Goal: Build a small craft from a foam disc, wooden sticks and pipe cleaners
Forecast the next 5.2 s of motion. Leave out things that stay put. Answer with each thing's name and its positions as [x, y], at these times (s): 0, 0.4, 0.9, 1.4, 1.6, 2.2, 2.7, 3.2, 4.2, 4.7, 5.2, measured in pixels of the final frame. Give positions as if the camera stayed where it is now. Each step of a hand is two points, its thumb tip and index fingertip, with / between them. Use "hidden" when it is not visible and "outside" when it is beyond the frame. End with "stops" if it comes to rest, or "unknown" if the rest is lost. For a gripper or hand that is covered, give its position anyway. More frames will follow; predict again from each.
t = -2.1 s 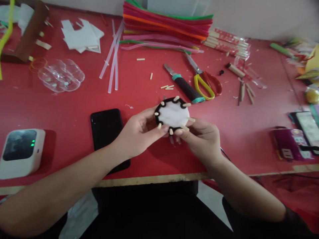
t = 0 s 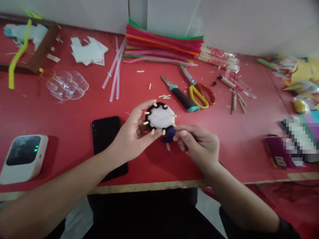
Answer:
white foam disc with wooden sticks and black trim: [160, 118] [156, 110] [159, 115] [158, 115] [156, 114] [158, 113] [161, 116] [156, 121] stops
blue hot glue gun: [170, 135] [172, 131] [175, 131] [215, 133] [217, 131] [221, 131] stops
left hand: [164, 131]/[155, 103] [152, 119]/[149, 99] [150, 117]/[147, 108] [148, 115]/[148, 106] [148, 117]/[146, 104] [150, 120]/[148, 118] [155, 124]/[155, 119] [150, 126]/[148, 114] [141, 124]/[137, 101] [142, 125]/[137, 103] [143, 121]/[137, 103]
right hand: [180, 129]/[175, 129] [191, 128]/[186, 129] [190, 137]/[182, 129] [235, 130]/[222, 126] [242, 126]/[227, 121] [164, 129]/[163, 120] [170, 128]/[165, 125] [187, 118]/[179, 117] [161, 50]/[163, 40] [156, 54]/[157, 45] unknown

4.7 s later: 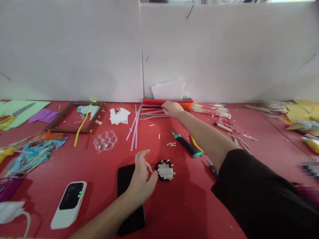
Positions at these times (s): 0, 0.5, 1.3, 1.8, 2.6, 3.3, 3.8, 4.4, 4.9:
scissors with yellow and red handles: [195, 143] [195, 143] [195, 143] [195, 143] [195, 143] [195, 143] [194, 136] [205, 130] [216, 184]
black pipe cleaner: hidden hidden hidden hidden [174, 76] [167, 196] [163, 196] [159, 181] [162, 167]
left hand: [154, 172]/[150, 153] [155, 169]/[150, 153] [156, 168]/[149, 153] [155, 167]/[148, 153] [152, 162]/[149, 153] [153, 154]/[147, 142] [156, 184]/[161, 148] [150, 150]/[150, 136] [158, 135]/[159, 126]

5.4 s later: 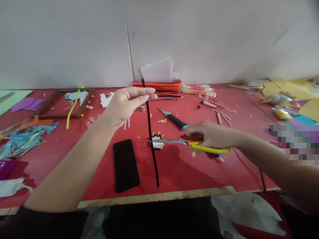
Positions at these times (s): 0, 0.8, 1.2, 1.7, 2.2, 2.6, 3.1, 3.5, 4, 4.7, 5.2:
scissors with yellow and red handles: [192, 143] [192, 143] [192, 148] [191, 149] [189, 150] [192, 134] [188, 114] stops
black pipe cleaner: [151, 133] [155, 123] [154, 134] [153, 135] [153, 134] [142, 100] [146, 102] [170, 91] [186, 109] [180, 134] [171, 140]
black pipe cleaner half: hidden hidden hidden hidden hidden [142, 162] [144, 162] [155, 160] [151, 107] [147, 109] [147, 109]
left hand: [150, 96]/[153, 89] [158, 132]/[159, 125] [159, 143]/[160, 134] [159, 145]/[161, 136] [157, 145]/[159, 135] [150, 137]/[152, 119] [153, 137]/[156, 119] [167, 136]/[174, 123] [143, 99]/[143, 96] [159, 151]/[154, 126] [158, 145]/[146, 123]
right hand: [188, 152]/[198, 142] [184, 152]/[194, 145] [186, 158]/[196, 150] [183, 160]/[196, 151] [180, 163]/[197, 153] [180, 139]/[195, 137] [183, 115]/[185, 114] [168, 88]/[166, 100] [185, 111]/[182, 107] [180, 136]/[175, 132] [175, 139]/[170, 140]

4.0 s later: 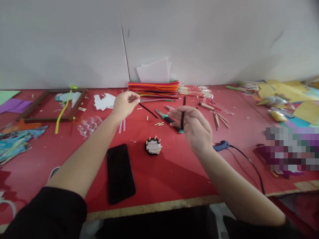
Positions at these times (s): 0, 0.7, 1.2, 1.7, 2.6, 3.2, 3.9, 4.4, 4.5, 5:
white foam disc with wooden sticks and black trim: [154, 147] [153, 146] [151, 142] [152, 142] [152, 141] [154, 140] [153, 140] stops
black pipe cleaner: [183, 114] [177, 140] [168, 145] [163, 151] [164, 150] [164, 150] [162, 152] [162, 151] stops
left hand: [138, 101]/[139, 99] [155, 156]/[151, 129] [154, 151]/[141, 127] [153, 149]/[141, 127] [153, 150]/[144, 128] [154, 150]/[150, 133] [155, 148]/[151, 133] [156, 150]/[149, 135] stops
right hand: [182, 115]/[179, 111] [177, 141]/[171, 138] [171, 145]/[167, 146] [162, 151]/[161, 152] [160, 152]/[161, 151] [162, 150]/[161, 151] [161, 152]/[159, 153] [160, 151]/[160, 150] [159, 151]/[160, 150] [163, 150]/[158, 148]

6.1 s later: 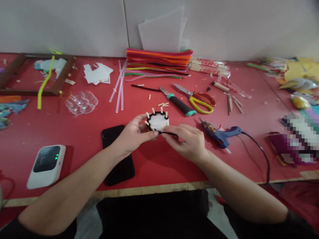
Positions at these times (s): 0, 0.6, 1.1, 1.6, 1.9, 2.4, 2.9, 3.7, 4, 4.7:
white foam disc with wooden sticks and black trim: [158, 122] [158, 122] [153, 117] [154, 117] [152, 115] [151, 115] [152, 114] [149, 113] [151, 115] [153, 116]
black pipe cleaner: [169, 133] [170, 135] [171, 128] [173, 131] [174, 136] [167, 132] [160, 131] [155, 125] [159, 128] [167, 133]
left hand: [160, 133]/[151, 117] [160, 133]/[152, 113] [157, 127]/[148, 108] [155, 127]/[149, 108] [150, 127]/[147, 105] [148, 125]/[148, 105] [155, 126]/[146, 106] [152, 125]/[143, 108] [155, 126]/[144, 108] [157, 127]/[147, 109]
right hand: [165, 133]/[163, 131] [164, 133]/[164, 136] [166, 128]/[166, 128] [167, 128]/[169, 132] [166, 128]/[166, 128] [163, 134]/[160, 127] [164, 137]/[156, 127] [164, 134]/[153, 128] [164, 130]/[158, 129] [163, 132]/[157, 126]

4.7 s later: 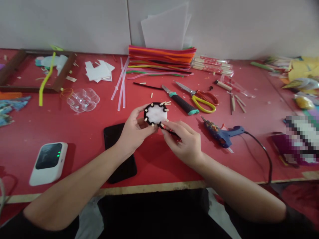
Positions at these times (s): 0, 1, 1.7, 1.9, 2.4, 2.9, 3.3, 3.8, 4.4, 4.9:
white foam disc with wooden sticks and black trim: [156, 114] [159, 116] [161, 118] [160, 117] [161, 117] [161, 116] [162, 116] [160, 118] stops
black pipe cleaner: [170, 131] [174, 130] [174, 132] [175, 131] [178, 130] [178, 131] [179, 130] [178, 132] [179, 132] [170, 128]
left hand: [159, 126]/[150, 107] [163, 129]/[154, 108] [164, 131]/[157, 117] [164, 133]/[155, 112] [163, 132]/[158, 119] [163, 128]/[157, 115] [167, 134]/[155, 116] [164, 134]/[156, 129] [163, 133]/[160, 129] [166, 134]/[157, 125]
right hand: [166, 130]/[160, 124] [168, 129]/[163, 125] [168, 131]/[166, 131] [169, 129]/[168, 130] [168, 129]/[167, 130] [170, 128]/[168, 129] [170, 128]/[169, 129] [169, 130]/[167, 131] [169, 130]/[167, 130] [170, 129]/[178, 124]

